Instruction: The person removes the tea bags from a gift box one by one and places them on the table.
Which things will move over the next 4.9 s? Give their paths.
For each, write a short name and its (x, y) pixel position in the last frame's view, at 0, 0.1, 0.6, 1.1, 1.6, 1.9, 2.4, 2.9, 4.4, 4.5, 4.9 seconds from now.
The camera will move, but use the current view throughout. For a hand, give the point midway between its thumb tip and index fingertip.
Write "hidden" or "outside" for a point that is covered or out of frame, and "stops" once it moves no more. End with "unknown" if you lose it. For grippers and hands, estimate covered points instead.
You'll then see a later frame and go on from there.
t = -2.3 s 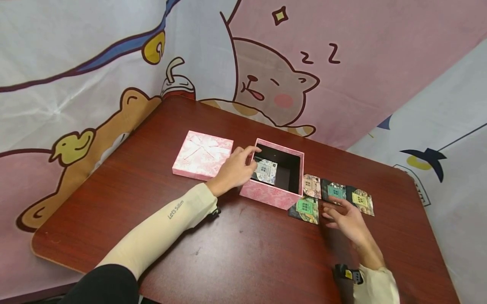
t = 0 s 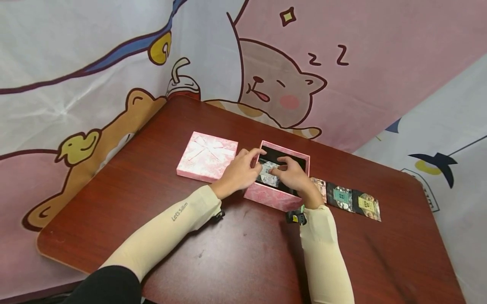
white-label tea bag packet: (268, 173) (268, 173) (267, 168) (265, 165) (267, 164) (275, 163) (298, 169) (329, 188) (347, 221) stops
right hand: (279, 164) (280, 163) (282, 160) (275, 160) (278, 162) (287, 163) (312, 169) (345, 188) (361, 221) stops

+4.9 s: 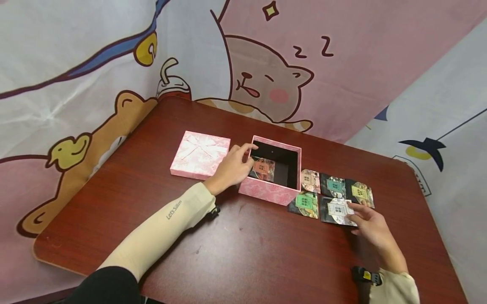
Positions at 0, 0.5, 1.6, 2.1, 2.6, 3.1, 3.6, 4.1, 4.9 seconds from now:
orange-label tea bag packet: (262, 169) (262, 169) (262, 169) (261, 167) (262, 163) (301, 161) (357, 189) (373, 209) (367, 221)
right hand: (354, 210) (357, 206) (274, 160) (273, 161) (273, 161) (318, 160) (379, 188) (394, 210) (391, 223)

